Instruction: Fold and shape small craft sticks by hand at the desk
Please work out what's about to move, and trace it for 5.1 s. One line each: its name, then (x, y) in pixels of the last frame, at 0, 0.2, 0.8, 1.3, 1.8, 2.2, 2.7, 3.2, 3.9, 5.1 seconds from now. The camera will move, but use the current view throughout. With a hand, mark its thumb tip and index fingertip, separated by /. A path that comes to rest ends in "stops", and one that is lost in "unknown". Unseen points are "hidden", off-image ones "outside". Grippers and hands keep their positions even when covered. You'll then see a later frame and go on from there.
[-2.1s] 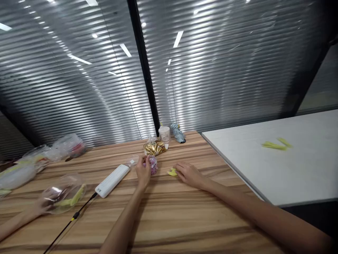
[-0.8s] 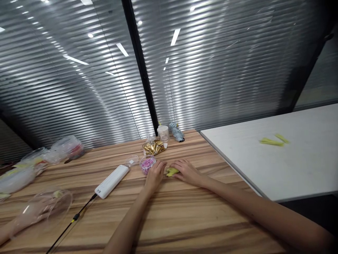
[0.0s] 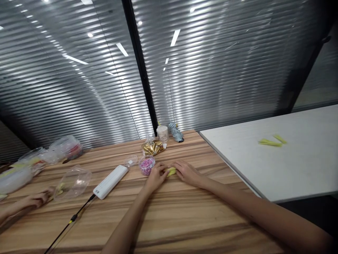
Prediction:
bunch of yellow craft sticks: (171, 171) (170, 171) (168, 170) (170, 168) (168, 171) (170, 170) (170, 171) (170, 168) (176, 166) (175, 161)
left hand: (169, 171)/(171, 168) (168, 170)/(170, 169) (163, 167)/(166, 168) (167, 169)/(168, 169) (168, 173)/(169, 168) (168, 173)/(171, 170) (169, 174)/(171, 171) (166, 170)/(168, 171) (178, 170)/(179, 178) (171, 168)/(170, 163)

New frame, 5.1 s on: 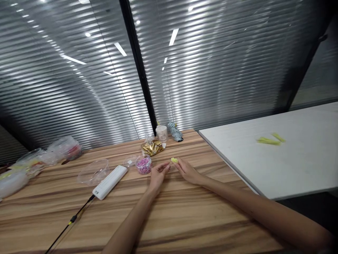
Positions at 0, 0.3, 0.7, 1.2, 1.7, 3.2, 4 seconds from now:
bunch of yellow craft sticks: (174, 161) (174, 164) (175, 164) (176, 164) (178, 161) (170, 169) (169, 171)
left hand: (171, 167)/(170, 163) (171, 167)/(170, 163) (172, 169)/(172, 164) (173, 168)/(171, 163) (173, 170)/(175, 170) (172, 171)/(173, 166) (171, 172)/(171, 175)
right hand: (175, 164)/(174, 166) (173, 167)/(174, 168) (175, 168)/(175, 169) (176, 167)/(175, 166) (178, 164)/(178, 165) (177, 170)/(168, 161) (174, 174)/(166, 167)

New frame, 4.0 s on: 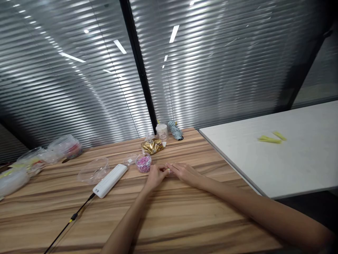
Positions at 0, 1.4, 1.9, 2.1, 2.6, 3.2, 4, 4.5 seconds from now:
bunch of yellow craft sticks: (169, 170) (177, 156) (171, 169) (170, 171) (169, 169) (171, 166) (173, 162) (173, 161)
left hand: (170, 171)/(171, 174) (176, 166)/(177, 170) (171, 168)/(172, 170) (170, 169)/(170, 170) (167, 166)/(169, 168) (167, 164)/(169, 166) (172, 165)/(173, 165) (167, 162)/(170, 161)
right hand: (174, 173)/(166, 165) (179, 157)/(175, 158) (176, 169)/(173, 170) (175, 171)/(172, 171) (175, 170)/(171, 167) (177, 168)/(173, 166) (179, 166)/(174, 163) (179, 164)/(176, 164)

